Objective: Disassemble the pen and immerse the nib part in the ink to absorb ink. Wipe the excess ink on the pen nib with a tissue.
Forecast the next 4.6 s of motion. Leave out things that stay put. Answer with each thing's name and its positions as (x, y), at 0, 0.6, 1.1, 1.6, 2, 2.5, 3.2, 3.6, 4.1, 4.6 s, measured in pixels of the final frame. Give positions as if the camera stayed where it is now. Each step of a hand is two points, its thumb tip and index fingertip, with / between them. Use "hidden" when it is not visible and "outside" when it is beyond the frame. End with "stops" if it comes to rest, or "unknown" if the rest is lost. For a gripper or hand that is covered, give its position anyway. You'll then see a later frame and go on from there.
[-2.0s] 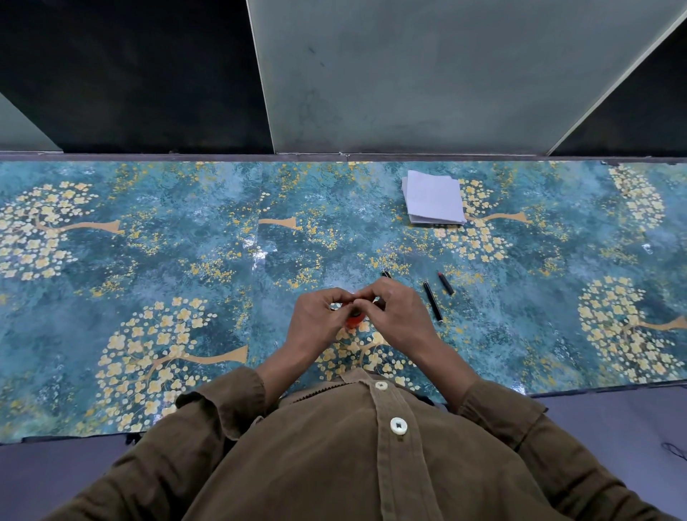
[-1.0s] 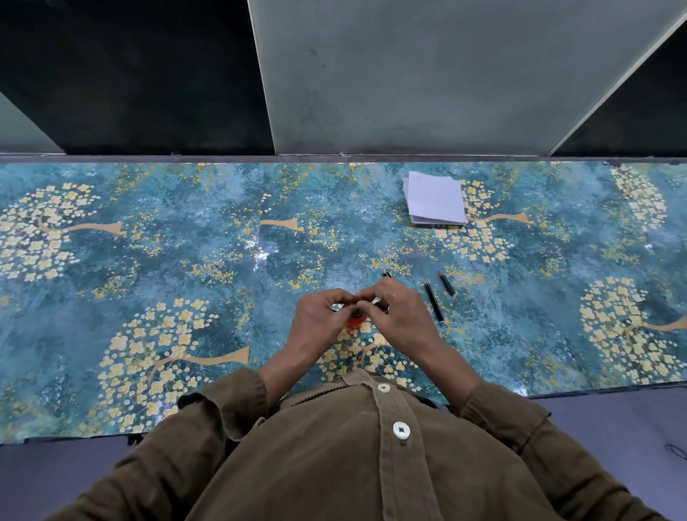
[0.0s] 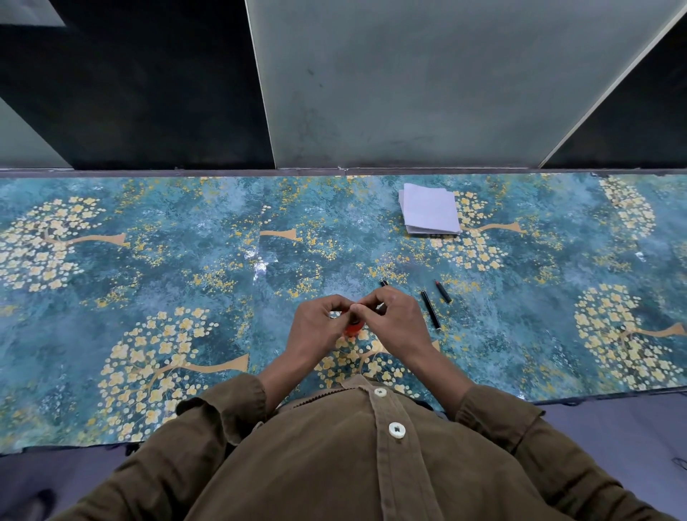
red ink converter: hidden (362, 306) (367, 310) (363, 303) (346, 315) (360, 326) (420, 297) (415, 272) (405, 254) (393, 265)
left hand: (356, 312)/(359, 313) (358, 319)/(347, 296) (343, 323)/(333, 301) (335, 323)/(330, 312) (343, 324)/(343, 317) (367, 331)/(365, 331) (425, 304)/(424, 306) (415, 270)/(418, 271) (404, 254)/(408, 255) (393, 264)/(395, 265)
right hand: (354, 306)/(361, 310) (372, 295)/(375, 299) (380, 301)/(381, 306) (384, 302)/(381, 307) (360, 317)/(351, 318) (372, 344)/(365, 336) (422, 321)/(421, 319) (437, 283)/(437, 287) (415, 228)/(413, 218) (411, 229)/(414, 217)

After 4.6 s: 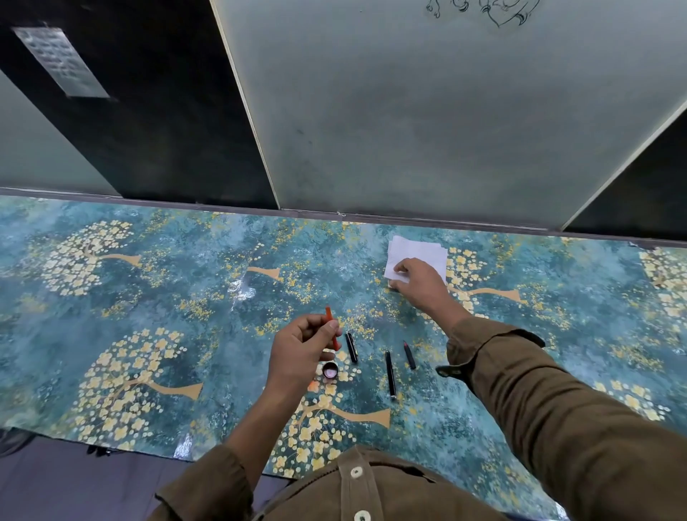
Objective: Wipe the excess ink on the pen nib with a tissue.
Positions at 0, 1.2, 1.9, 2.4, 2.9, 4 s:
red ink converter: (331, 324) (342, 319) (341, 315) (366, 320) hidden (380, 340)
white tissue sheet: (416, 258) (416, 258) (411, 257) (362, 318) (361, 355) (375, 338)
left hand: (331, 324)/(334, 324) (342, 321)/(345, 321) (340, 316)/(344, 317) (364, 328)/(369, 326) (367, 349)/(366, 353) (373, 355)/(379, 351)
right hand: (389, 284)/(397, 271) (392, 274)/(399, 268) (416, 253)/(414, 257) (387, 312)/(385, 323) (371, 338)/(368, 328) (401, 330)/(391, 328)

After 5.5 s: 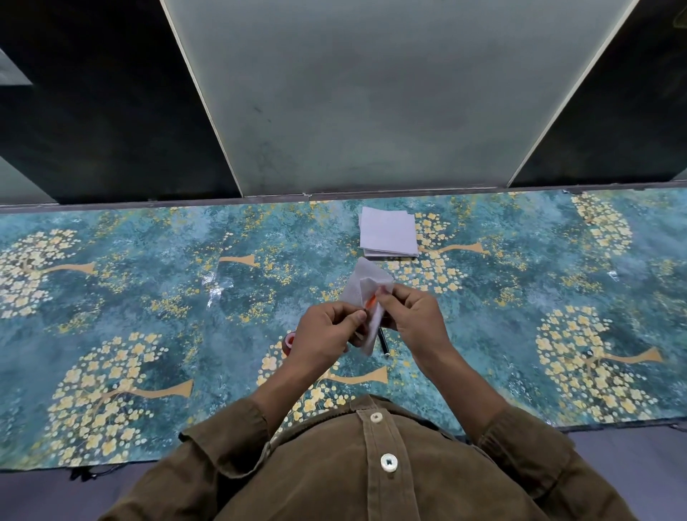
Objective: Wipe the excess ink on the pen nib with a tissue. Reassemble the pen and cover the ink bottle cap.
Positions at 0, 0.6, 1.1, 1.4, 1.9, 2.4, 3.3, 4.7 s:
red ink converter: (369, 305) (243, 325) (231, 329) (268, 318) (293, 313) (301, 304) (288, 300) hidden
white tissue sheet: (367, 295) (253, 275) (260, 299) stops
black pen barrel: (383, 342) (383, 342) (383, 342) (383, 342) (378, 325) (352, 319) (319, 330) (312, 330)
left hand: (360, 313)/(368, 320) (243, 337)/(253, 336) (231, 342)/(239, 340) (266, 332)/(272, 331) (290, 325)/(299, 327) (297, 315)/(302, 314) (289, 308)/(292, 306) (319, 334)/(317, 322)
right hand: (379, 291)/(368, 296) (264, 282)/(264, 281) (274, 297)/(277, 299) (334, 319)/(333, 311) (378, 332)/(385, 323) (348, 322)/(352, 319) (321, 339)/(314, 331) (319, 346)/(317, 336)

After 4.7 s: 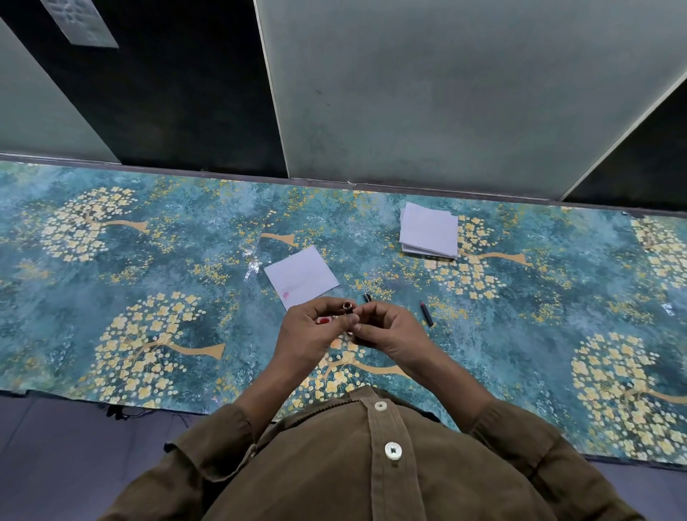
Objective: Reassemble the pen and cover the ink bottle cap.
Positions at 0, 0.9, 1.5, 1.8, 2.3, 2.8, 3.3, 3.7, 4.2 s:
black pen barrel: (347, 314) (341, 324) (337, 314) (336, 313) (339, 316) (339, 315) (330, 316) (296, 300) (208, 295)
black pen nib section: (426, 314) (408, 311) (367, 299) (366, 299) (368, 314) (367, 289) (290, 234) stops
left hand: (354, 318)/(354, 307) (351, 318)/(351, 308) (352, 319)/(352, 312) (352, 318)/(352, 310) (356, 323)/(357, 312) (355, 321)/(355, 311) (346, 319)/(345, 312) (313, 302)/(312, 294) (229, 294)/(225, 286)
right hand: (352, 330)/(351, 320) (410, 315)/(416, 329) (367, 301)/(366, 296) (367, 306)/(365, 300) (370, 298)/(378, 317) (366, 315)/(376, 322) (381, 309)/(382, 305) (337, 291)/(340, 291) (281, 240)/(265, 230)

